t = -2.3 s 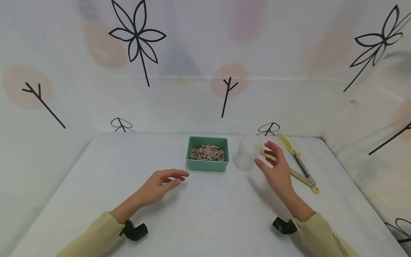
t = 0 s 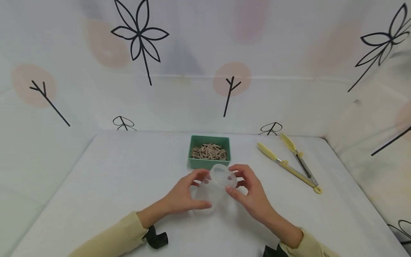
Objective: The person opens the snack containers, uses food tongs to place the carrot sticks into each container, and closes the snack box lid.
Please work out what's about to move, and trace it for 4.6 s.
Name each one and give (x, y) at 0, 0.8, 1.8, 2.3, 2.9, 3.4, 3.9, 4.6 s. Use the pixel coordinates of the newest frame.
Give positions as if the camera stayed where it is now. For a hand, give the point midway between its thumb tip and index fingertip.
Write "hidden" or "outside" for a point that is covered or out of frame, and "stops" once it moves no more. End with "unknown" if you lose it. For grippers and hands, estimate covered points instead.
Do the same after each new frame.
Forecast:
clear plastic jar: (209, 192) (206, 191) (204, 189) (204, 189) (204, 188) (204, 188) (203, 188) (197, 180)
clear round lid: (223, 176) (224, 186) (223, 183) (224, 182) (224, 183) (224, 182) (226, 183) (247, 188)
left hand: (217, 188) (215, 192) (213, 191) (212, 191) (212, 191) (212, 191) (210, 189) (200, 179)
right hand: (234, 178) (226, 182) (227, 179) (227, 180) (227, 183) (227, 180) (230, 183) (249, 184)

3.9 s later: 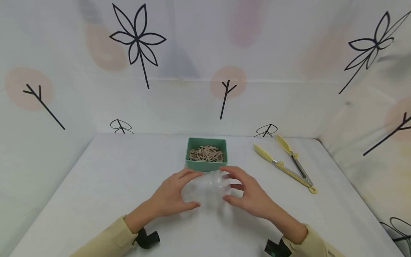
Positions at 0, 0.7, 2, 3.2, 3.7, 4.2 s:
clear plastic jar: (201, 189) (195, 181) (182, 181) stops
clear round lid: (223, 183) (244, 188) (260, 187) stops
left hand: (208, 190) (198, 180) (185, 179) (187, 172) stops
right hand: (227, 183) (245, 185) (262, 186) (297, 158) (297, 160) (295, 162)

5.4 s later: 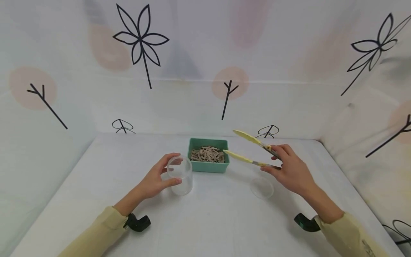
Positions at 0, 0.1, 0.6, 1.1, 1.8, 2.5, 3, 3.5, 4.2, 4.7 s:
clear plastic jar: (180, 176) (180, 177) (180, 176) (184, 174) (184, 173) (186, 173) (190, 174) stops
yellow food tongs: (265, 157) (262, 156) (248, 153) (235, 152) (233, 153) (235, 147) (235, 142) (223, 154) (224, 159) (224, 158)
left hand: (186, 168) (186, 168) (186, 167) (189, 166) (189, 166) (191, 166) (194, 166) stops
right hand: (272, 159) (269, 159) (256, 155) (242, 153) (240, 155) (244, 149) (245, 145) (233, 157) (231, 162) (231, 162)

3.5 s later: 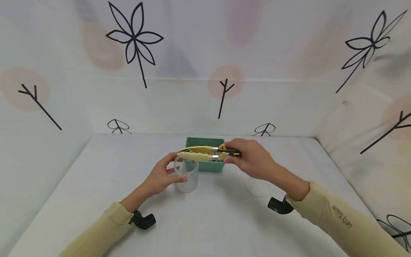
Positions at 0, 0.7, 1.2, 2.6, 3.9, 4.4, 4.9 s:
yellow food tongs: (220, 153) (220, 158) (220, 157) (235, 150) (225, 150) (232, 148) (235, 146)
right hand: (229, 156) (227, 161) (227, 161) (242, 151) (230, 153) (238, 150) (243, 146)

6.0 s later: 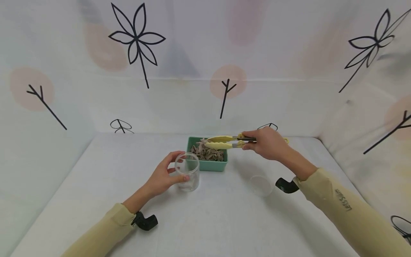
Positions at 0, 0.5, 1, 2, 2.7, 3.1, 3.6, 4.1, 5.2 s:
yellow food tongs: (240, 141) (236, 142) (228, 153) (235, 146) (235, 145) (227, 149) (232, 148) (237, 144) (225, 151)
bunch of brown snack sticks: (205, 143) (192, 143) (187, 158) hidden hidden hidden hidden hidden hidden
right hand: (248, 142) (245, 142) (237, 154) (244, 148) (241, 147) (232, 148) (237, 149) (245, 146) (234, 152)

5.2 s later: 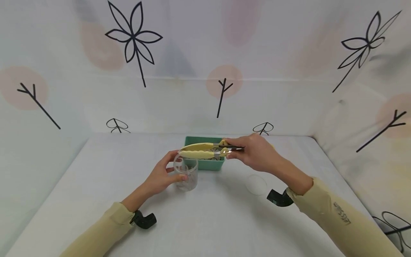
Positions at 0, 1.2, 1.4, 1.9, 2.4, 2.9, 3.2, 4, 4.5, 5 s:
yellow food tongs: (222, 149) (230, 145) (227, 148) (222, 149) (223, 148) (231, 140) (231, 137) (221, 153) stops
bunch of brown snack sticks: hidden hidden hidden hidden (195, 150) (198, 139) (196, 136) (182, 156) (183, 158) hidden
right hand: (231, 150) (237, 146) (233, 148) (227, 150) (230, 150) (238, 140) (240, 138) (231, 154) stops

